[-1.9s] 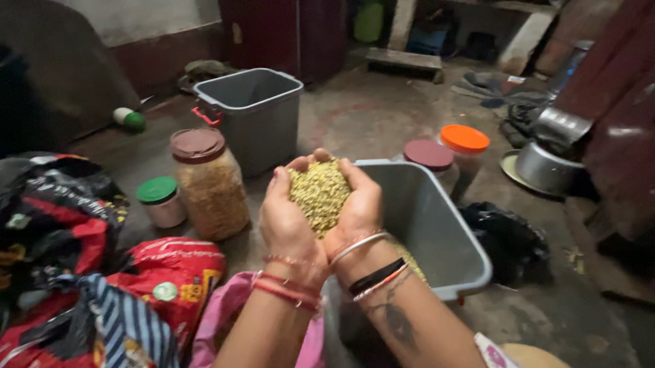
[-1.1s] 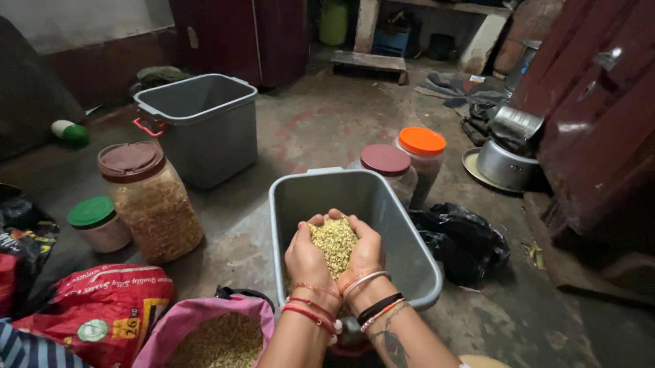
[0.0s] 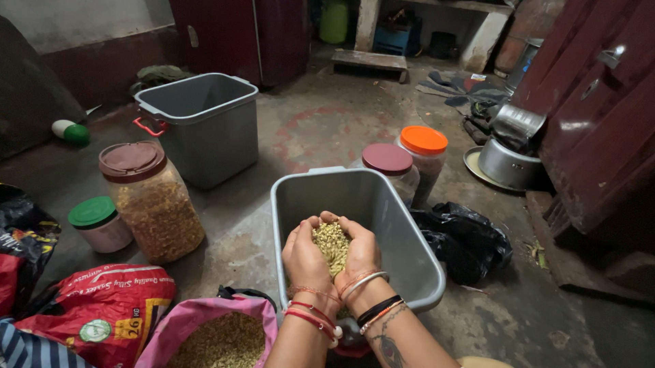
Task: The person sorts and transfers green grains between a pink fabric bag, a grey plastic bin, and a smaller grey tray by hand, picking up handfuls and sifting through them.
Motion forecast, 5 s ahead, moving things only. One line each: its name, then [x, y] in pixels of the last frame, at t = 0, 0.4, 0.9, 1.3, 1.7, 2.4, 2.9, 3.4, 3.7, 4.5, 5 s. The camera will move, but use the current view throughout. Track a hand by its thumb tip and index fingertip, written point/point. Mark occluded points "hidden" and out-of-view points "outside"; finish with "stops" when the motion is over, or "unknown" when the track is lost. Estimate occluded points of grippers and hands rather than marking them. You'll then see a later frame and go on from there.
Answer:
left hand: [303, 222]/[314, 220] [302, 223]/[315, 222] [305, 224]/[322, 225] [318, 228]/[324, 227] [315, 226]/[316, 224] [284, 224]/[301, 208] [182, 300]/[197, 283] [193, 359]/[192, 336] outside/[185, 348] outside outside/[188, 356]
right hand: [342, 218]/[325, 217] [342, 219]/[326, 217] [335, 219]/[325, 218] [330, 223]/[319, 223] [329, 221]/[319, 226] [320, 218]/[305, 204] [213, 289]/[195, 281] [219, 354]/[221, 340] outside/[229, 355] outside/[232, 365] outside/[247, 337]

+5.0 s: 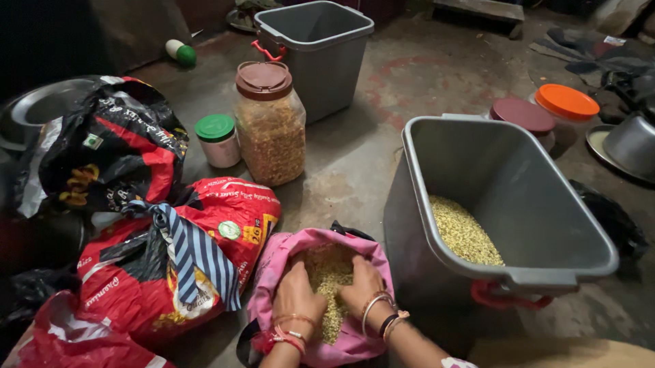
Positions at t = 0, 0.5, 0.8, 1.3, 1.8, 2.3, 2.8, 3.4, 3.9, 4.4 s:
handful of green grains: hidden hidden [319, 294] [322, 281] [324, 279] [334, 250] [464, 152] [482, 184] hidden hidden
left hand: [315, 291]/[305, 269] [307, 267]/[294, 260] [306, 266]/[305, 284] [293, 267]/[311, 264] [290, 260]/[309, 253] [292, 231]/[314, 222] [414, 120]/[448, 111] [451, 157]/[466, 154] [448, 158]/[470, 164] [456, 162]/[469, 169]
right hand: [337, 291]/[352, 266] [328, 260]/[344, 265] [321, 263]/[326, 262] [341, 256]/[322, 258] [351, 249]/[326, 245] [362, 216]/[333, 212] [508, 116]/[476, 106] [509, 158]/[482, 152] [488, 158]/[464, 155] [477, 161]/[460, 169]

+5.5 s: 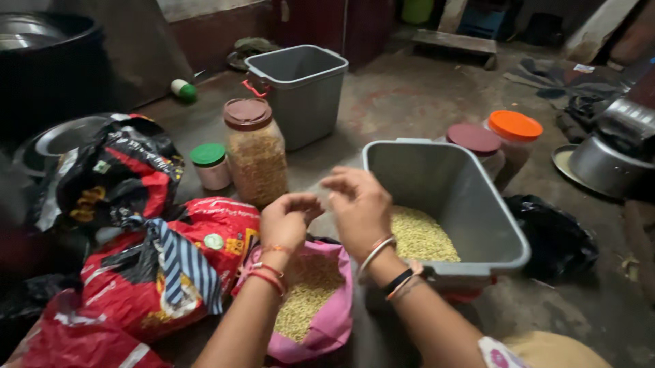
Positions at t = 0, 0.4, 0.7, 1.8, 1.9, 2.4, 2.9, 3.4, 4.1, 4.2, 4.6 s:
pink fabric bag: [301, 301] [295, 299] [302, 298] [306, 295] [309, 292] [303, 291] [305, 289] [302, 290] [311, 286] [315, 291] [311, 296]
left hand: [309, 210]/[315, 198] [268, 260]/[278, 251] [263, 275]/[275, 261] [261, 280]/[260, 251] [266, 266]/[269, 237] [259, 269]/[243, 252] [268, 251]/[263, 239] [262, 292]/[242, 238] [263, 266]/[254, 262] [262, 269]/[266, 275] [268, 273]/[268, 275]
right hand: [338, 196]/[330, 184] [310, 256]/[308, 247] [320, 236]/[323, 233] [309, 261]/[321, 226] [310, 258]/[319, 227] [293, 249]/[295, 223] [305, 247]/[297, 238] [325, 321]/[318, 305] [290, 323]/[287, 299] [276, 279]/[262, 252] [282, 261]/[264, 251]

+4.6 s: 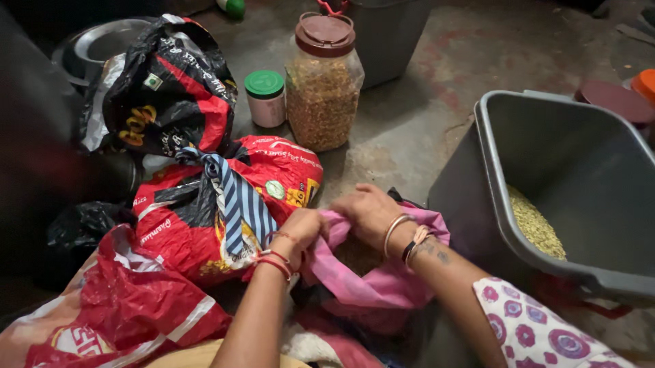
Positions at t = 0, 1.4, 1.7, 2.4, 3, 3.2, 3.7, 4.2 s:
pink fabric bag: [370, 262] [347, 251] [346, 256] [356, 270] [353, 267] [355, 270] [372, 270] [375, 267]
left hand: [325, 230]/[325, 232] [308, 191]/[317, 190] [312, 203]/[320, 202] [359, 231]/[331, 200] [314, 202]/[320, 220] [317, 207]/[320, 219] [350, 211]/[318, 191] [319, 213]/[316, 214]
right hand: [351, 221]/[330, 206] [370, 221]/[368, 229] [351, 207]/[352, 201] [384, 211]/[367, 208] [326, 231]/[324, 195] [328, 224]/[334, 207] [386, 201]/[377, 210] [390, 203]/[394, 205]

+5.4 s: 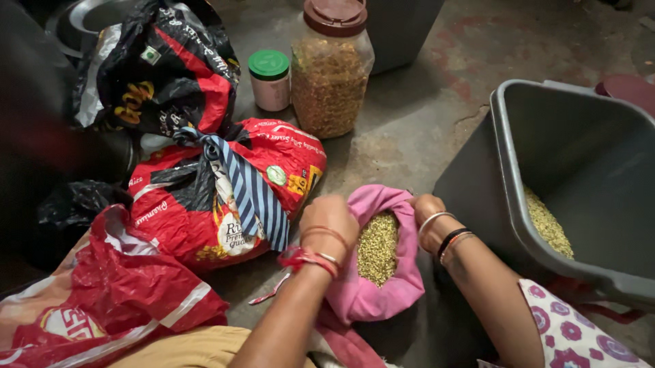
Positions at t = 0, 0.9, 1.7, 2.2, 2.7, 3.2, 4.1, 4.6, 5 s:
pink fabric bag: [376, 254] [372, 265] [375, 249] [369, 249] [362, 254] [358, 247] stops
handful of green grains: hidden hidden hidden hidden hidden hidden [367, 241] [395, 207] [575, 128]
left hand: [347, 212]/[340, 213] [347, 198]/[333, 210] [317, 203]/[323, 213] [338, 197]/[341, 183] [349, 273]/[345, 213] [372, 222]/[349, 211] [334, 216]/[357, 219] [350, 173]/[382, 179] [514, 72]/[573, 78]
right hand: [408, 200]/[392, 202] [357, 212]/[360, 211] [372, 194]/[371, 212] [376, 228]/[367, 214] [381, 289]/[390, 218] [375, 227]/[383, 218] [395, 218]/[374, 211] [428, 176]/[402, 170] [632, 86]/[600, 73]

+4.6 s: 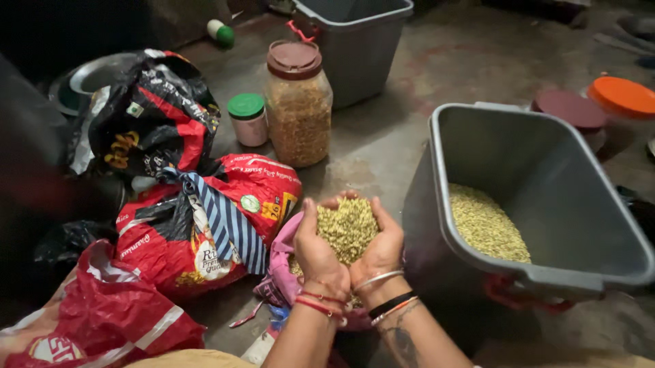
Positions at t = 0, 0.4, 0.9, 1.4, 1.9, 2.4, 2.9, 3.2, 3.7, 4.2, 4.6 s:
handful of green grains: [347, 228] [466, 151] [526, 174] hidden hidden hidden hidden hidden hidden hidden hidden
handful of green grains: hidden hidden hidden hidden hidden hidden hidden hidden [339, 258] [337, 235] [394, 160]
left hand: [304, 201]/[332, 205] [410, 112]/[453, 114] [484, 134]/[510, 137] [499, 149]/[507, 158] [499, 146]/[513, 152] [381, 137]/[397, 132] [320, 238]/[319, 231] [326, 240]/[315, 226] [324, 236]/[334, 230] [298, 214]/[321, 215] [343, 129]/[376, 129]
right hand: [374, 198]/[351, 195] [505, 115]/[476, 107] [560, 144]/[532, 138] [521, 155]/[505, 155] [530, 156]/[510, 155] [448, 136]/[421, 129] [352, 233]/[346, 235] [340, 240]/[352, 236] [350, 239]/[338, 233] [362, 212]/[343, 211] [429, 129]/[405, 127]

